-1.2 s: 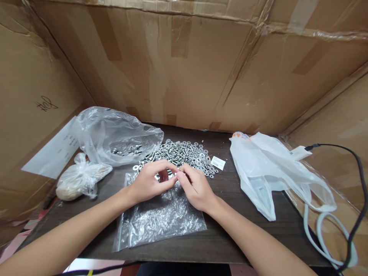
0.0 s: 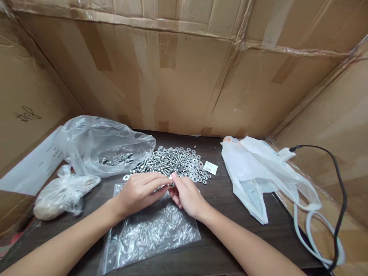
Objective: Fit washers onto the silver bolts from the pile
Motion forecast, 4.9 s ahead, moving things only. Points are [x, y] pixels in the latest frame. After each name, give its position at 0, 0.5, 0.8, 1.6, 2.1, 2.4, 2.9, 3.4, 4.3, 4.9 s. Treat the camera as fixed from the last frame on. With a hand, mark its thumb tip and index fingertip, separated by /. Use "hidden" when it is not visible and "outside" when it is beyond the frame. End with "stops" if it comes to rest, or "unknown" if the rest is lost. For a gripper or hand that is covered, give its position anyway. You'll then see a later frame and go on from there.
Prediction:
left hand: [167, 185]/[171, 184] [167, 185]/[171, 185] [169, 192]/[173, 190] [168, 192]/[172, 189] [168, 186]/[171, 185] [169, 192]/[171, 188] [167, 186]/[170, 184] stops
right hand: [171, 171]/[173, 196] [170, 178]/[175, 194] [166, 176]/[175, 200] [168, 175]/[174, 202] [171, 178]/[176, 195] [168, 176]/[176, 198] [169, 183]/[175, 194] [170, 176]/[173, 197] stops

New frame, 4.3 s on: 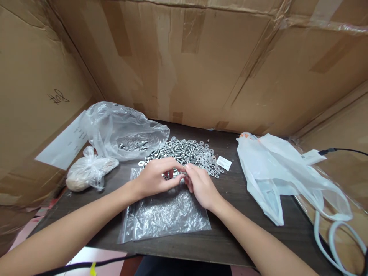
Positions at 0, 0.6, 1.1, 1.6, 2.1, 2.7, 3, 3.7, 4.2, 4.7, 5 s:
right hand: [184, 165]/[184, 181] [185, 167]/[187, 184] [181, 171]/[182, 176] [181, 165]/[187, 187] [184, 169]/[184, 179] [183, 170]/[182, 172] [183, 170]/[185, 174] [185, 164]/[186, 186] [183, 171]/[185, 176] [182, 165]/[188, 186] [185, 164]/[185, 181]

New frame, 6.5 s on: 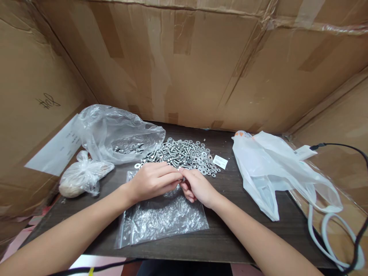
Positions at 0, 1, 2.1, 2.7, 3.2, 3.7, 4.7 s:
right hand: [176, 166]/[185, 188] [177, 167]/[184, 188] [176, 168]/[186, 190] [182, 167]/[187, 185] [181, 166]/[180, 182] [180, 164]/[185, 186] [180, 165]/[184, 187]

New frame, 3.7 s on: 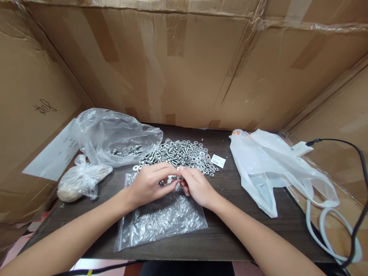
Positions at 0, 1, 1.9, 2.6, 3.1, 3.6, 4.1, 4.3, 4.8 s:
silver bolt with washer: [179, 178] [179, 178] [179, 171] [179, 180] [178, 171] [181, 179] [177, 173] [178, 179] [178, 170]
left hand: [176, 179]/[181, 176] [175, 179]/[180, 176] [174, 174]/[177, 171] [176, 180]/[181, 178] [174, 175]/[177, 173] [175, 180]/[180, 177] [174, 175]/[177, 174] [175, 179]/[179, 177] [174, 173]/[176, 170]
right hand: [177, 165]/[183, 187] [178, 165]/[182, 187] [175, 172]/[178, 176] [174, 167]/[185, 190] [176, 173]/[178, 177] [176, 165]/[184, 188] [177, 171]/[179, 181] [178, 166]/[181, 188] [177, 172]/[176, 172]

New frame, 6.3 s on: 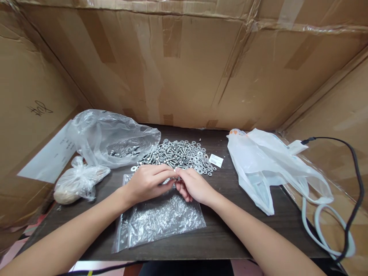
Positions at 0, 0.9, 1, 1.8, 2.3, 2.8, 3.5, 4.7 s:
silver bolt with washer: [178, 179] [177, 179] [174, 172] [177, 175] [179, 179] [176, 170] stops
right hand: [175, 167]/[178, 188] [177, 167]/[178, 183] [175, 171]/[175, 176] [177, 166]/[176, 179] [173, 166]/[179, 185] [176, 170]/[177, 178] [173, 174]/[173, 177] [173, 171]/[176, 181]

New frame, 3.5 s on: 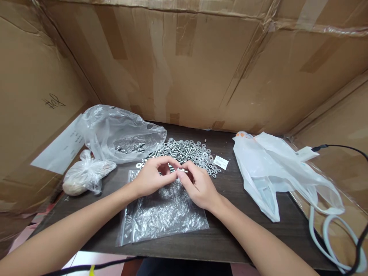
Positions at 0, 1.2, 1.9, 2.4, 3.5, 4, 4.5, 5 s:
silver bolt with washer: [181, 169] [180, 171] [181, 171] [183, 181] [183, 178] [182, 171] [183, 180] [181, 174]
left hand: [177, 172]/[180, 170] [177, 173]/[180, 172] [177, 173]/[179, 171] [179, 181]/[183, 179] [178, 179]/[182, 176] [178, 174]/[181, 172] [179, 181]/[184, 178] [179, 176]/[182, 173]
right hand: [178, 173]/[179, 176] [179, 170]/[181, 181] [178, 174]/[178, 175] [178, 168]/[186, 193] [178, 165]/[185, 187] [178, 172]/[181, 178] [178, 166]/[184, 192] [182, 166]/[185, 184]

